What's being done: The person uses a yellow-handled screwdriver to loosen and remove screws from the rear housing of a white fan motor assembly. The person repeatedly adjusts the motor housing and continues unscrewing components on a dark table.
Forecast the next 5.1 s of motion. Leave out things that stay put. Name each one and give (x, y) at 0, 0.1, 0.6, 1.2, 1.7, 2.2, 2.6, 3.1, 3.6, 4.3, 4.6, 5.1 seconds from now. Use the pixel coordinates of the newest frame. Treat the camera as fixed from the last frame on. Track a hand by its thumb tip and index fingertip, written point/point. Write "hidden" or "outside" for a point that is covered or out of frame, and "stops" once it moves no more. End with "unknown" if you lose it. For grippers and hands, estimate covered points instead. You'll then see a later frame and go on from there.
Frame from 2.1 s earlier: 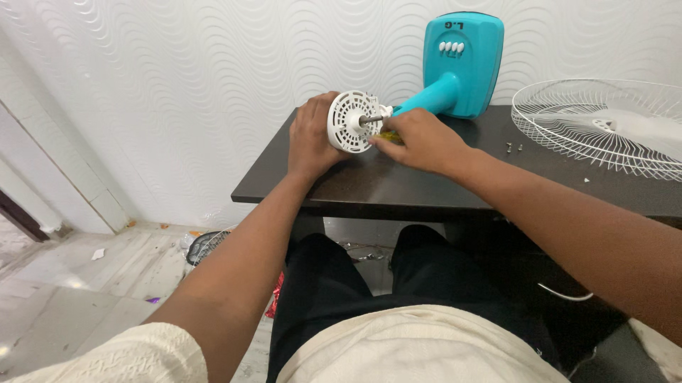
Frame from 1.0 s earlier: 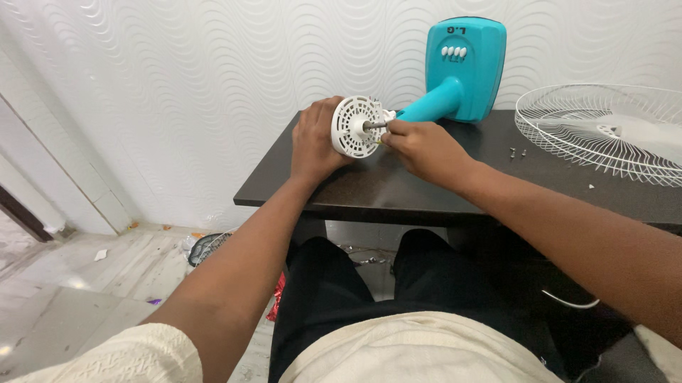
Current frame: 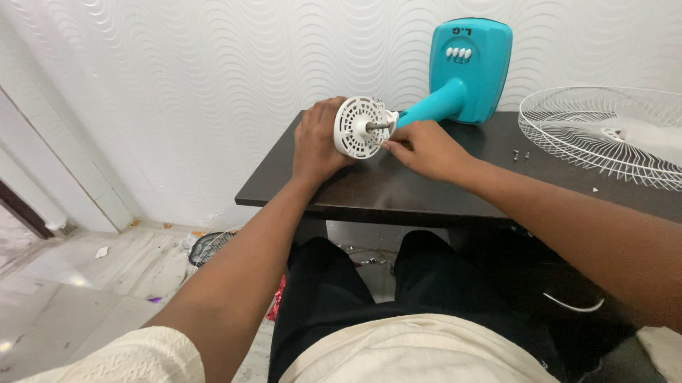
yellow-handled screwdriver: (385, 144) (385, 143) (387, 142) (386, 143) (381, 140) (384, 138) (384, 140) (384, 140) (386, 138) (386, 137) (394, 141) (396, 131)
right hand: (385, 147)/(389, 148) (385, 148)/(388, 144) (385, 143)/(393, 146) (389, 147)/(387, 139) (389, 149)/(380, 141) (384, 141)/(392, 143) (392, 148)/(382, 139) (392, 147)/(386, 139) (387, 142)/(389, 138) (386, 141)/(393, 137) (386, 152)/(382, 138) (391, 144)/(385, 128)

